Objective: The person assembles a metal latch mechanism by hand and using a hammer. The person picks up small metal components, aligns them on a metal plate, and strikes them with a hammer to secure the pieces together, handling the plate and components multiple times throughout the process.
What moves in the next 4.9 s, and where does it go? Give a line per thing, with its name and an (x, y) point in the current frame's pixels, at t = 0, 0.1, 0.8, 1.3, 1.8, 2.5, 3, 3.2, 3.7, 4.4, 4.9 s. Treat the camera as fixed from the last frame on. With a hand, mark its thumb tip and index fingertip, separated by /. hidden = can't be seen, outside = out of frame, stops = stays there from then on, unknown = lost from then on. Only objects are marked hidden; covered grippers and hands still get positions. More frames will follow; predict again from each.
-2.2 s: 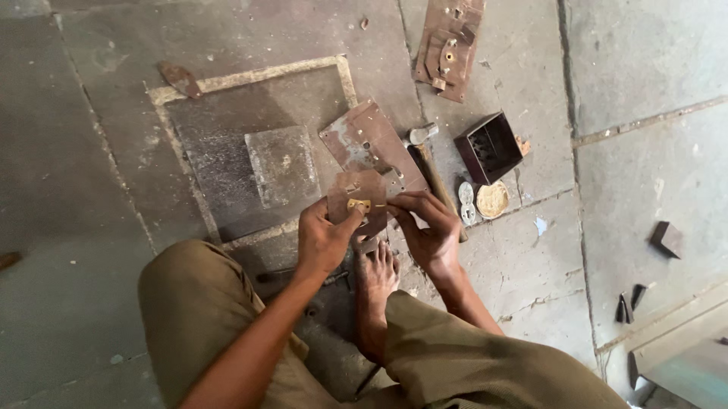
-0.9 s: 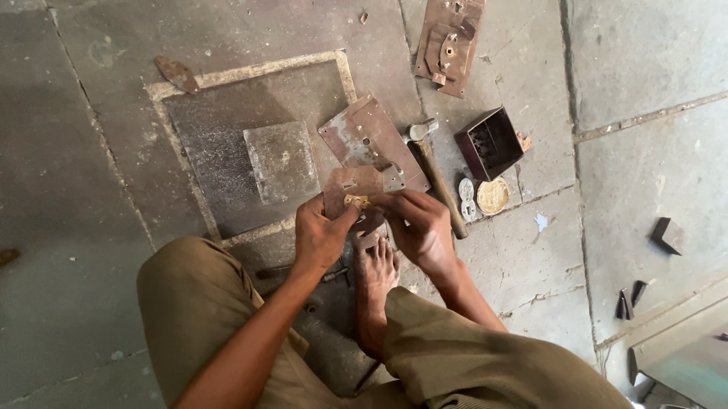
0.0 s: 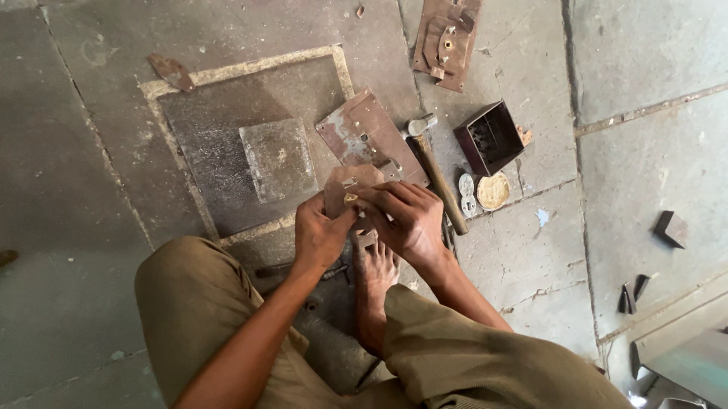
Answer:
octagonal rusty metal plate: (353, 192) (355, 193) (363, 197) (393, 186) (271, 113) (290, 288) stops
small brass latch piece: (351, 198) (357, 201) (353, 199) (335, 190) (305, 216) (271, 247) stops
wooden-handled hammer: (432, 166) (432, 166) (432, 166) (432, 166) (432, 166) (420, 163) (478, 148) (458, 200) (531, 182) (388, 188) (624, 189)
flat steel chisel: hidden hidden hidden hidden hidden hidden (250, 185) (265, 167) (271, 170) (269, 175) (270, 179)
left hand: (357, 206)/(356, 211) (358, 205)/(354, 213) (354, 204)/(355, 204) (316, 185)/(314, 197) (258, 166)/(275, 170) (341, 232)/(338, 223) (274, 178)/(266, 163) (282, 167)/(274, 157) (280, 170)/(277, 162) (279, 176)/(270, 165) (283, 183)/(275, 176)
right hand: (363, 204)/(361, 196) (374, 203)/(371, 189) (440, 184)/(437, 184) (380, 188)/(338, 197) (340, 176)/(336, 176) (430, 195)/(447, 175) (460, 215)/(467, 210) (430, 240)/(441, 242) (495, 237)/(511, 227) (400, 246)/(420, 242) (523, 247)/(554, 255)

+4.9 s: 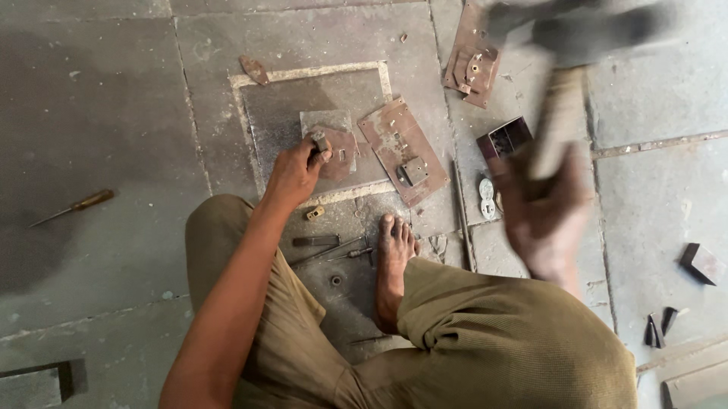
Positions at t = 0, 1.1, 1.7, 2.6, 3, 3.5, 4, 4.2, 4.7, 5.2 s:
octagonal rusty metal plate: (334, 155) (334, 155) (320, 133) (319, 143) (354, 162) (404, 181) (415, 177) (418, 168) (413, 154) (418, 131)
wooden-handled hammer: (563, 97) (384, 231) (453, 139) (348, 154) (390, 227) stops
flat steel chisel: (320, 141) hidden (328, 232) stops
long thin steel punch: (326, 251) (326, 251) (326, 251) (326, 251) (326, 251) (331, 230) (337, 205) hidden hidden hidden
left hand: (328, 154)/(323, 150) (329, 204)/(322, 202) (304, 144)/(292, 152) (304, 147)/(298, 152) (329, 161)/(330, 166) (314, 259)/(312, 266) (353, 214)/(350, 204) (336, 256)/(348, 248) (338, 257)/(332, 261) (340, 177)/(334, 162)
right hand: (500, 156)/(524, 162) (409, 249)/(418, 244) (436, 190)/(450, 174) (369, 188)/(382, 185) (401, 226)/(402, 214) (430, 190)/(427, 184) (439, 184)/(434, 176) (439, 179)/(434, 172) (437, 169)/(431, 163) (441, 146)/(436, 141)

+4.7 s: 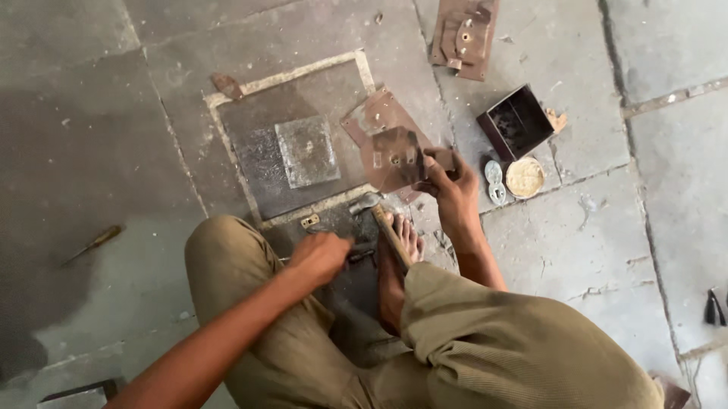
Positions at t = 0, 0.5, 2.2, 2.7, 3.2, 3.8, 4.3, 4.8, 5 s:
octagonal rusty metal plate: (394, 159) (397, 133) (333, 159) (333, 159) (333, 159) (333, 159) (333, 159) (342, 148) (343, 151)
wooden-handled hammer: (386, 229) (386, 229) (397, 208) (368, 153) (370, 149) (378, 226) (384, 136) (378, 236) (378, 236)
long thin steel punch: hidden hidden (306, 137) (311, 141) (323, 136) (318, 144) (325, 141) (308, 142) (312, 140)
left hand: (343, 259)/(338, 263) (330, 181)/(323, 166) (320, 147)/(319, 144) (322, 148)/(323, 139) (326, 146)/(326, 136) (330, 150)/(325, 136) (333, 148)/(326, 133) (324, 147)/(327, 141) (330, 142)/(329, 138)
right hand: (429, 166)/(425, 159) (431, 142)/(427, 134) (424, 240)/(439, 235) (419, 185)/(433, 175) (424, 177)/(434, 171) (398, 247)/(407, 234) (427, 184)/(435, 183) (393, 185)/(397, 161) (374, 154)/(366, 144)

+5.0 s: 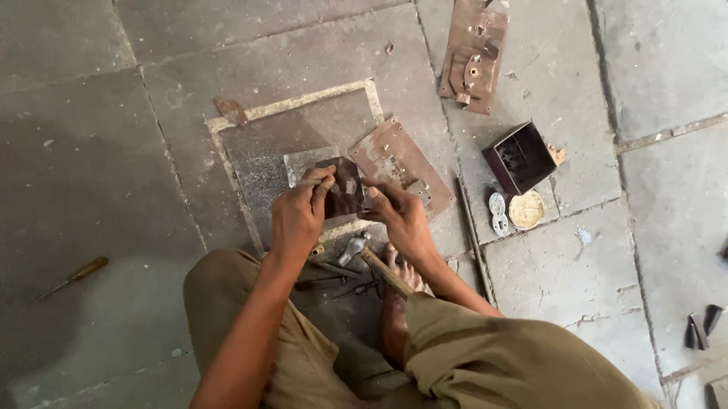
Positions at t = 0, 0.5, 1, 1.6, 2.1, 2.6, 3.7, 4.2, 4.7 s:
octagonal rusty metal plate: (342, 189) (335, 180) (332, 177) (328, 180) (328, 180) (328, 180) (336, 216) (332, 193) (326, 203)
wooden-handled hammer: (378, 267) (378, 267) (378, 267) (374, 280) outside outside (373, 312) stops
long thin steel punch: (315, 181) (318, 170) (299, 172) (319, 175) (325, 174) (325, 173) hidden (276, 203) (209, 194)
left hand: (331, 181)/(329, 177) (321, 170)/(321, 164) (323, 178)/(321, 173) (326, 188)/(323, 186) (329, 195)/(320, 178) (328, 195)/(322, 179) (340, 235)/(339, 222) (272, 226)/(265, 228) (329, 270)/(331, 265)
right hand: (374, 192)/(365, 182) (369, 184)/(355, 179) (371, 181)/(358, 177) (395, 310)/(397, 295) (521, 273)/(510, 277) (559, 267)/(546, 262) (412, 258)/(420, 247) (350, 188)/(353, 173) (376, 224)/(363, 214)

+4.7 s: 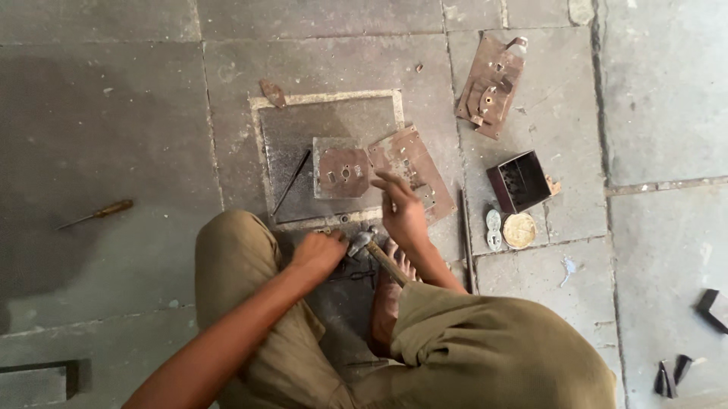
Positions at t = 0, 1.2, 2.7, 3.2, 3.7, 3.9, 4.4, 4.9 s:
octagonal rusty metal plate: (344, 173) (344, 173) (349, 158) (354, 145) (356, 145) (358, 143) (359, 148) (360, 150)
wooden-handled hammer: (382, 259) (389, 172) (435, 149) (381, 153) (605, 219) (392, 174) (438, 145) (373, 166)
left hand: (333, 246)/(335, 242) (348, 161)/(342, 142) (352, 189)/(343, 128) (359, 177)/(347, 119) (362, 175)/(346, 119) (362, 174)/(346, 118) (364, 179)/(350, 122) (364, 182)/(347, 125)
right hand: (387, 198)/(378, 186) (421, 205)/(429, 205) (451, 211)/(464, 209) (410, 194)/(414, 189) (460, 192)/(460, 189) (413, 227)/(426, 222) (435, 209)/(447, 205) (401, 219)/(414, 217)

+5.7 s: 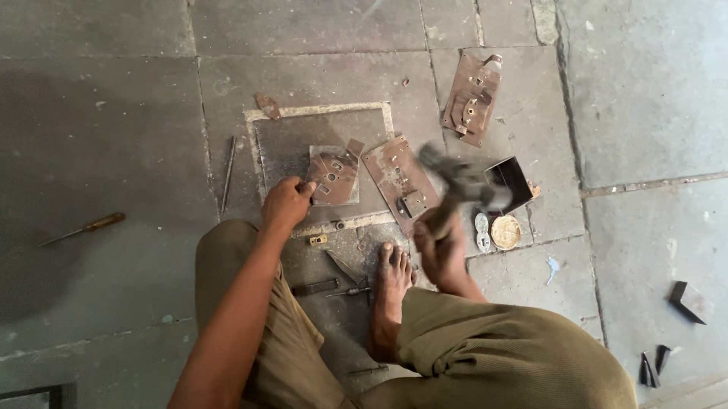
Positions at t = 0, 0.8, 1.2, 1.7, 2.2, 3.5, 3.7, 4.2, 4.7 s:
octagonal rusty metal plate: (331, 178) (331, 184) (331, 180) (292, 159) (369, 227) (362, 216) (365, 208) (363, 205) (361, 216)
small brass latch piece: (317, 240) (317, 240) (317, 240) (341, 233) (372, 224) (357, 218) (361, 213) (359, 213) (356, 224)
wooden-handled hammer: (453, 199) (355, 198) (398, 245) (421, 249) stops
left hand: (314, 181)/(302, 188) (315, 189)/(307, 203) (298, 193)/(312, 164) (286, 165)/(284, 155) (354, 213)/(361, 212) (353, 205)/(356, 202) (353, 202)/(358, 199) (354, 196)/(357, 196) (342, 198)/(349, 216)
right hand: (418, 222)/(425, 217) (380, 228)/(391, 225) (404, 282)/(411, 275) (334, 244)/(323, 232) (385, 231)/(387, 216) (491, 196)/(490, 188) (504, 183)/(504, 177) (400, 206)/(399, 198) (376, 215)/(364, 203)

